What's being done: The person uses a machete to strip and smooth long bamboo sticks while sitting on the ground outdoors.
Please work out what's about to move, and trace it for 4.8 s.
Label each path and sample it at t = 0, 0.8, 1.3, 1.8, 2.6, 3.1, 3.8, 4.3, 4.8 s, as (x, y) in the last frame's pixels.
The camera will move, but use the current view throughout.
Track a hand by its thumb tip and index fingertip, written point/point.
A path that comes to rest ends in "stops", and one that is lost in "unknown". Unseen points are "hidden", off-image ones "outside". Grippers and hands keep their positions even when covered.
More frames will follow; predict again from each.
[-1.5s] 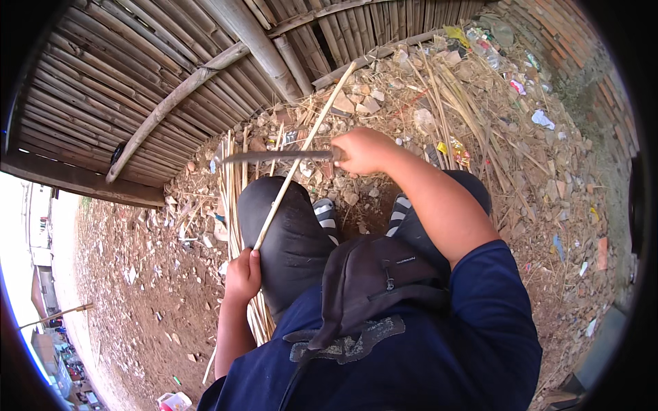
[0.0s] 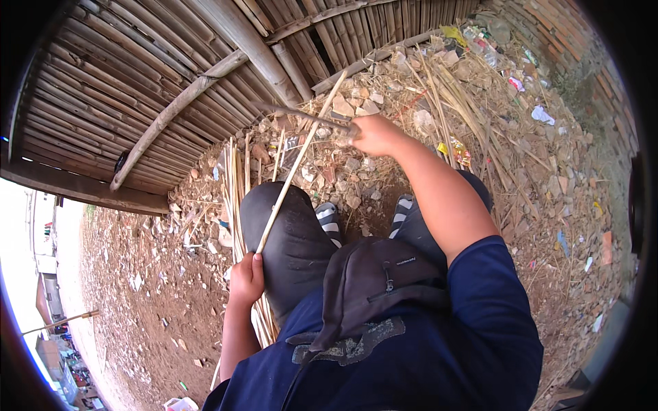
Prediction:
machete with dark blade: (311, 117) (317, 116) (322, 122) (289, 177) (310, 124) (287, 179) (286, 170) (318, 103) (301, 136)
right hand: (356, 145)/(357, 137) (361, 143)/(361, 134) (359, 147)/(363, 141) (346, 172)/(344, 167) (355, 145)/(355, 141) (343, 172)/(340, 164) (345, 167)/(343, 162) (357, 138)/(360, 129) (357, 151)/(356, 143)

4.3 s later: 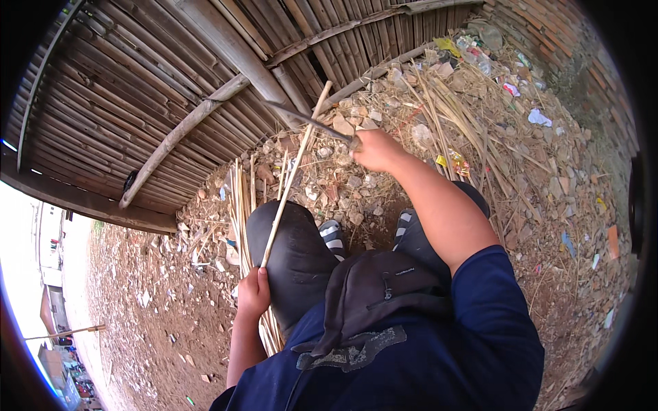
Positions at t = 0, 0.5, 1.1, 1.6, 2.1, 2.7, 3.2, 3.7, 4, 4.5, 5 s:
machete with dark blade: (317, 124) (302, 157) (293, 169) (309, 138) (333, 119) (322, 130) (302, 168) (300, 169) (316, 140) (294, 173) (309, 146)
right hand: (355, 157)/(358, 148) (355, 169)/(355, 162) (351, 174)/(348, 169) (350, 165)/(350, 160) (364, 151)/(366, 146) (362, 158)/(363, 149) (354, 176)/(353, 167) (351, 180)/(349, 173) (358, 160)/(359, 154) (350, 179)/(346, 169) (355, 167)/(352, 161)

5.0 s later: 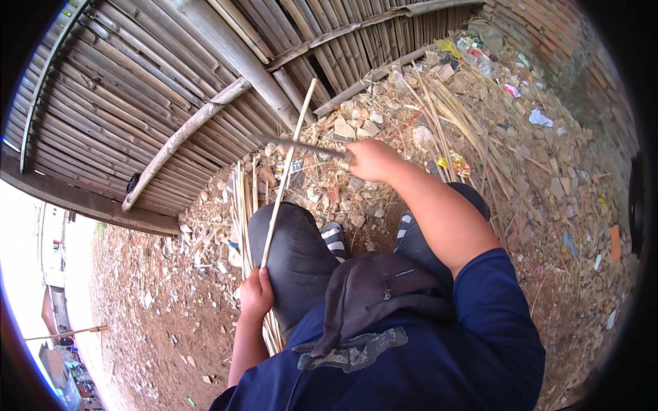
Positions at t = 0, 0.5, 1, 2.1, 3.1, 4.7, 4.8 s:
machete with dark blade: (309, 148) (329, 123) (302, 157) (298, 186) (315, 130) (297, 187) (300, 176)
long thin bamboo strip: (272, 224) (275, 224) (274, 225) (279, 233) (284, 239) (278, 232) (277, 232)
right hand: (355, 169)/(352, 163) (369, 152)/(372, 146) (355, 172)/(355, 167) (351, 185)/(349, 178) (359, 158)/(363, 157) (349, 188)/(347, 183) (353, 179)/(353, 174)

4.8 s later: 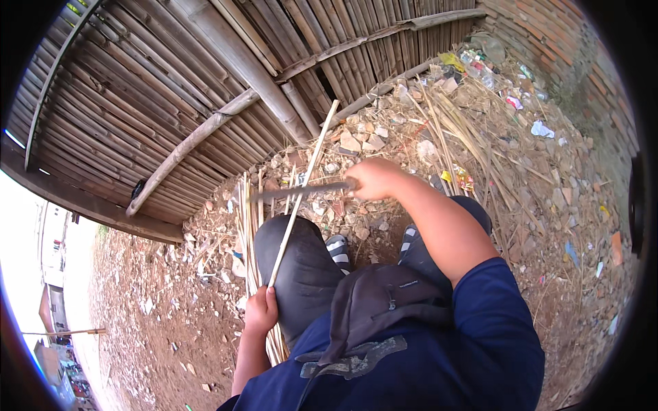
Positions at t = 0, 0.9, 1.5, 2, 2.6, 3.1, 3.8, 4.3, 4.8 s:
machete with dark blade: (307, 189) (326, 155) (310, 172) (299, 211) (298, 215) (306, 201) (318, 199) (309, 211) (307, 205)
long thin bamboo strip: (284, 244) (286, 241) (284, 241) (282, 244) (278, 249) (278, 269) (287, 266) stops
left hand: (271, 288)/(269, 298) (272, 285)/(270, 296) (272, 287)/(270, 297) (271, 288)/(269, 298) (267, 294)/(264, 305) (266, 313)/(264, 323) (267, 306)/(265, 309) (272, 299)/(266, 310) (273, 298)/(268, 308)
right hand: (359, 193)/(359, 187) (362, 177)/(368, 168) (357, 190)/(359, 181) (354, 204)/(354, 195) (354, 201)/(355, 196) (366, 199)/(362, 192) (365, 202)/(366, 197) (358, 201)/(362, 196) (360, 196)/(363, 191)

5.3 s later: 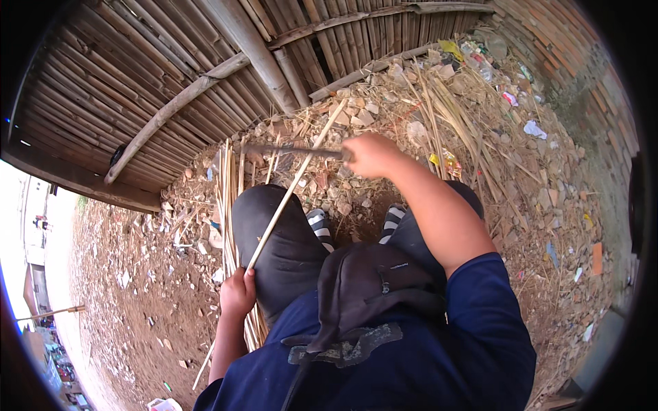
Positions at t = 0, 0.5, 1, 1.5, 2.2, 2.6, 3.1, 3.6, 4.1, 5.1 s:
machete with dark blade: (303, 151) (325, 111) (316, 124) (330, 108) (308, 141) (323, 126) (317, 140) (305, 156) (332, 137) (362, 110)
long thin bamboo strip: (269, 229) (266, 225) (264, 225) (257, 223) (261, 235) (258, 245) stops
left hand: (251, 270)/(245, 282) (248, 268)/(245, 279) (243, 266)/(244, 277) (247, 264)/(244, 278) (256, 260)/(254, 271) (257, 258)/(255, 269) (261, 258)/(256, 270) (261, 257)/(256, 268) (259, 256)/(257, 263) (259, 254)/(255, 262)
right hand: (353, 164)/(354, 161) (358, 144)/(361, 139) (363, 149)/(360, 143) (360, 144)/(363, 139) (353, 163)/(355, 148) (358, 153)/(361, 144) (358, 159)/(358, 149) (356, 163)/(353, 150) (358, 157)/(359, 149) (376, 133)/(376, 124)

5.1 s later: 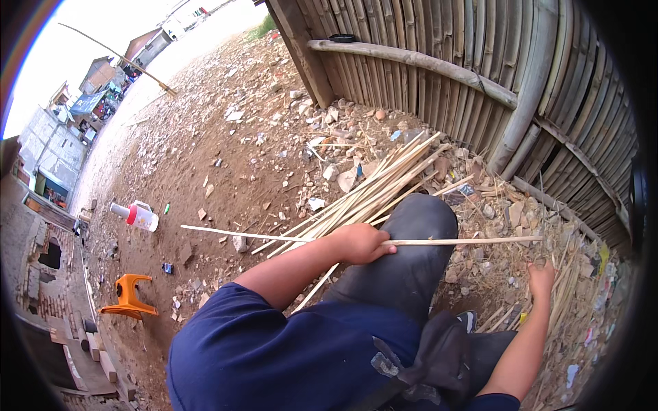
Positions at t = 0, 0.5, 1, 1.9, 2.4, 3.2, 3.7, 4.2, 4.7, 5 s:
machete with dark blade: (540, 238) (517, 225) (509, 209) (549, 213) (503, 212) (514, 209) (517, 214) (510, 214) (500, 213) (522, 220)
long thin bamboo strip: (404, 242) (405, 240) (410, 233) (411, 224) (413, 231) (417, 230) (413, 228) stops
left hand: (396, 249)/(380, 247) (384, 249)/(368, 245) (381, 243)/(363, 241) (379, 241)/(363, 246) (382, 241)/(366, 244) (386, 236)/(368, 243) (381, 232)/(364, 242) stops
right hand: (530, 263)/(536, 257) (518, 258)/(524, 251) (519, 260)/(520, 257) (534, 257)/(537, 258) (504, 261)/(507, 255) (506, 256)/(509, 253) (510, 259)/(509, 257) (501, 257)/(506, 255) (499, 262)/(502, 257) (511, 255)/(512, 254)

